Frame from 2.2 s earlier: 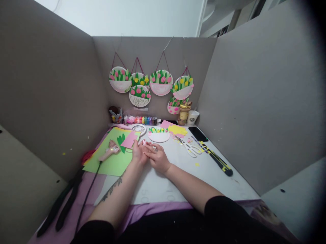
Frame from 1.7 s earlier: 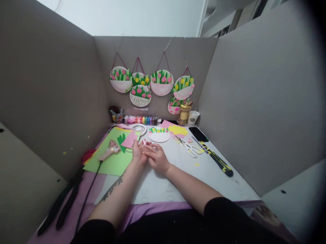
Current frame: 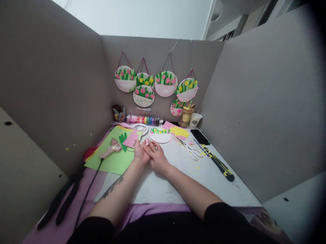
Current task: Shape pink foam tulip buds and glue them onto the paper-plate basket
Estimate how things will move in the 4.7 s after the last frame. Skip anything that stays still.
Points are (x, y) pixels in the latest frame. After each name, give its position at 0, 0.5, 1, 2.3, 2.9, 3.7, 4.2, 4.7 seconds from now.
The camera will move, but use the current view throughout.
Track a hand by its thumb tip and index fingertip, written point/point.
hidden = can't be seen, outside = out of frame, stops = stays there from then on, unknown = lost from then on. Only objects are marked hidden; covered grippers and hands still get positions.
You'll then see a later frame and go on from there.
right hand: (152, 157)/(144, 147) (152, 158)/(144, 146) (151, 161)/(141, 148) (150, 162)/(142, 147) stops

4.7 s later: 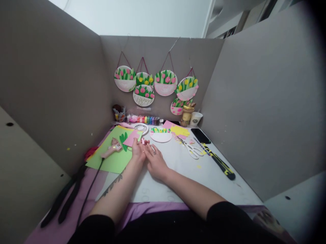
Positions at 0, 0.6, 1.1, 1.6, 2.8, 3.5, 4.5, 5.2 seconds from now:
small pink foam clay piece: (144, 142) (145, 142) (143, 141) (145, 142) (147, 143) (155, 150) stops
left hand: (136, 139)/(143, 140) (137, 138)/(144, 140) (136, 138)/(143, 140) (138, 138)/(144, 141) (138, 139)/(147, 139) (149, 144)/(149, 143) (154, 150)/(156, 152) (153, 150)/(156, 151)
right hand: (150, 163)/(143, 147) (150, 163)/(144, 146) (149, 163)/(142, 148) (149, 162)/(143, 148) (148, 156)/(147, 155) (159, 150)/(157, 150) stops

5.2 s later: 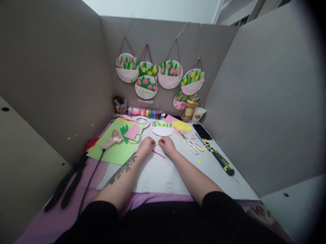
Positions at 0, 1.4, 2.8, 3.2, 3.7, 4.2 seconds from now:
left hand: (154, 144)/(156, 144) (158, 139)/(154, 130) (159, 139)/(157, 138) stops

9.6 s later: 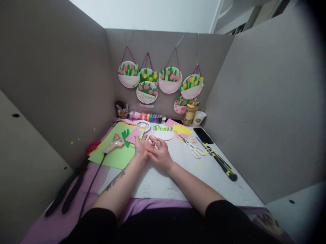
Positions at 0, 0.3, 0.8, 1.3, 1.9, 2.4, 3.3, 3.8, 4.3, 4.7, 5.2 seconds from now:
left hand: (135, 136)/(147, 135) (135, 136)/(146, 134) (135, 136)/(146, 135) (134, 136)/(145, 135) (140, 136)/(145, 136) (141, 136)/(145, 136) (143, 137)/(154, 135) (137, 136)/(150, 132) (138, 136)/(151, 133) stops
right hand: (148, 153)/(146, 149) (147, 153)/(146, 149) (148, 153)/(146, 144) (168, 143)/(164, 136) (167, 142)/(165, 139) (168, 150)/(165, 147) (153, 148)/(151, 148) (152, 152)/(148, 148) (153, 151)/(150, 148) (151, 154)/(148, 151) (153, 148)/(152, 149)

